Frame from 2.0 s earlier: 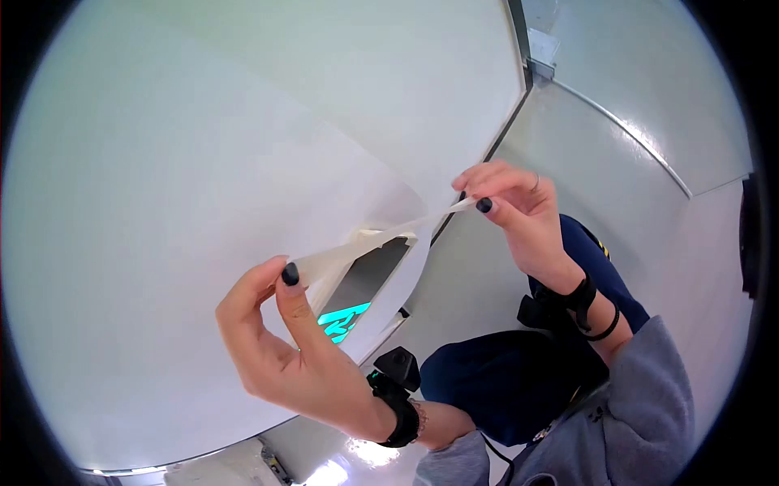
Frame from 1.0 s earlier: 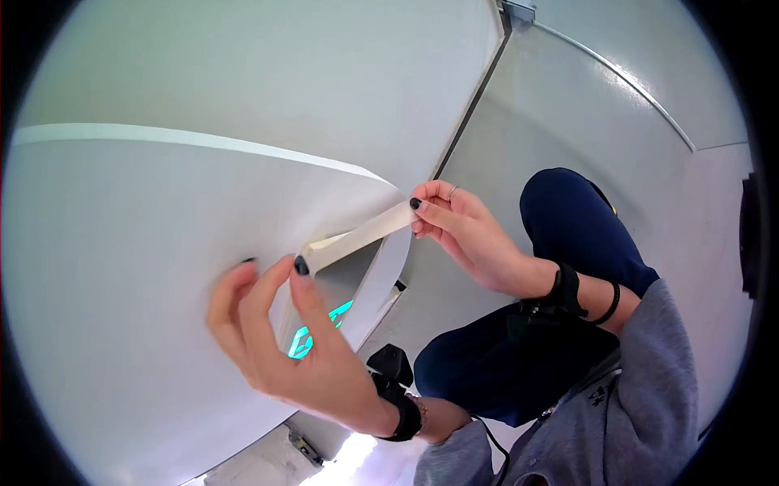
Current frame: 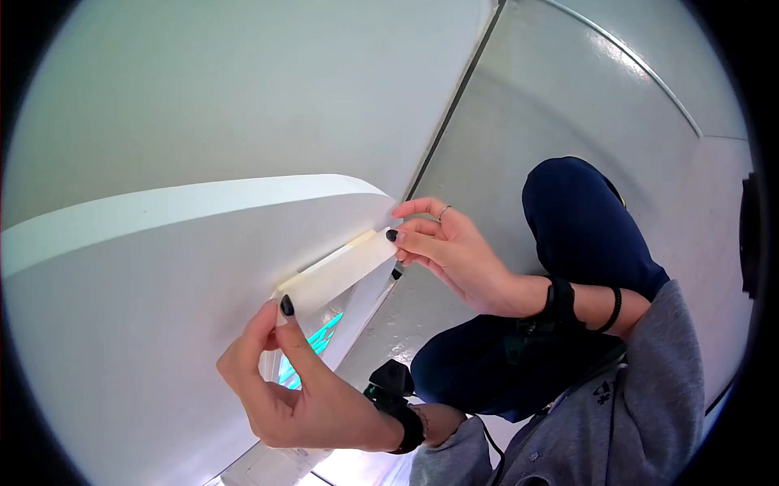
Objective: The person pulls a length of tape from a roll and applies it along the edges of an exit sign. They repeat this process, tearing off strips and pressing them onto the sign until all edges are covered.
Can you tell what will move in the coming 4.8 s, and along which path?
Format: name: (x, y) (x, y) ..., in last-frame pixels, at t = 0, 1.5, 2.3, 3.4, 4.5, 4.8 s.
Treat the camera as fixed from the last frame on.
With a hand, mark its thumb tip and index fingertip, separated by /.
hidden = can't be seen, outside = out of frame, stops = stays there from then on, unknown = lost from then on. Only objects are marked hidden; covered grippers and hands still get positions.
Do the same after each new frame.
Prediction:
strip of beige masking tape: (341, 270) (328, 263) (328, 264) (331, 259) (325, 264) (322, 265)
left hand: (276, 313)/(258, 308) (261, 293)/(264, 307) (264, 297)/(264, 305) (255, 292)/(253, 305) (263, 297)/(219, 306) (267, 302)/(231, 297)
right hand: (402, 232)/(397, 214) (387, 231)/(381, 230) (385, 230)/(380, 229) (389, 219)/(413, 217) (380, 227)/(400, 222) (379, 228)/(400, 220)

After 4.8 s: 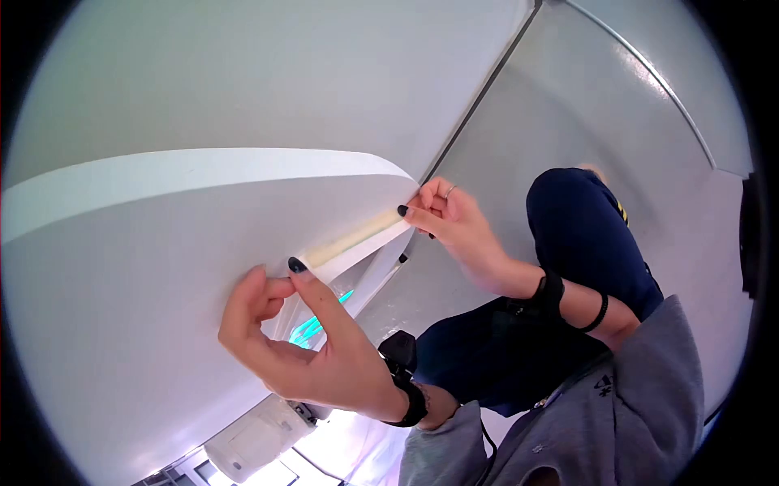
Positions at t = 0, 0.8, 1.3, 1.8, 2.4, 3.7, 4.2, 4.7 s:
left hand: (295, 276)/(259, 268) (287, 273)/(267, 288) (290, 273)/(264, 291) (293, 276)/(271, 290) (287, 279)/(258, 294) (285, 273)/(250, 295) (285, 272)/(255, 294) (291, 275)/(291, 271)
right hand: (409, 211)/(430, 205) (415, 211)/(439, 204) (413, 208)/(437, 201) (412, 210)/(439, 202) (422, 207)/(447, 199) (410, 208)/(435, 205) stops

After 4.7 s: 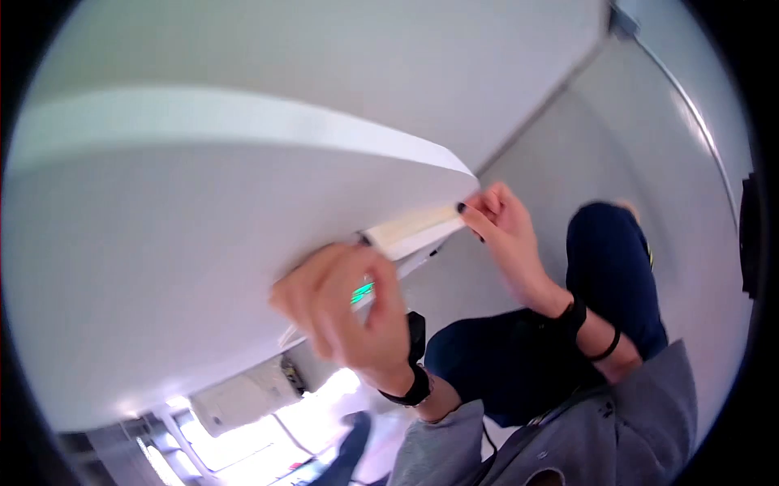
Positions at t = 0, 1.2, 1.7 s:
left hand: (355, 251)/(363, 250) (398, 246)/(371, 240) (462, 249)/(434, 226)
right hand: (464, 203)/(490, 207) (504, 175)/(492, 172) (518, 189)/(504, 167)

